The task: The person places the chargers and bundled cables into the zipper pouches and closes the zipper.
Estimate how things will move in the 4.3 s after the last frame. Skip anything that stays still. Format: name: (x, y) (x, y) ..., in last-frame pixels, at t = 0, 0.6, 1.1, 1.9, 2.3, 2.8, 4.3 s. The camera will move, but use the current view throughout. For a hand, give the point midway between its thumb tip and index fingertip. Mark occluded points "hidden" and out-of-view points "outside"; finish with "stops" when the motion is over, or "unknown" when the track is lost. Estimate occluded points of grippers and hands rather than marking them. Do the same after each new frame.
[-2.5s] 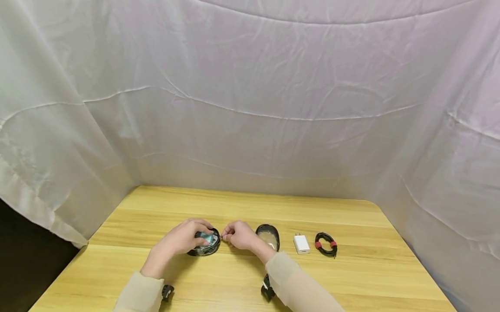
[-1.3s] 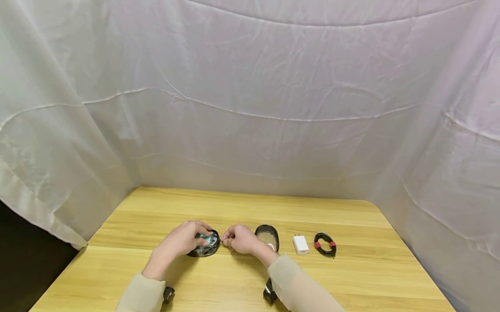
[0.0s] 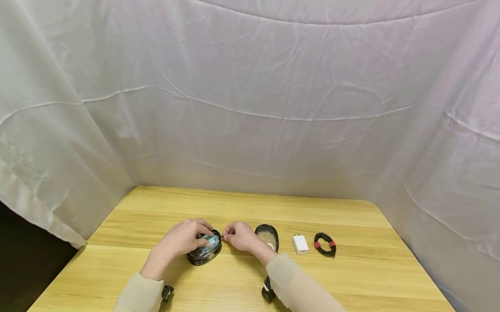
right hand: (225, 238) (225, 238) (227, 240) (228, 244) (227, 245) (225, 248) (216, 242)

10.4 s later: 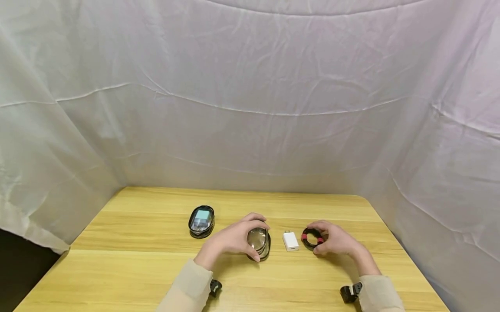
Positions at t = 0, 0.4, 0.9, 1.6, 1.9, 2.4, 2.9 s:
coiled black cable with red ties: (312, 238) (309, 231) (294, 228) (277, 237) (273, 237) (266, 236) (262, 239)
right hand: (312, 240) (308, 232) (294, 228) (278, 236) (273, 237) (269, 230) (266, 233)

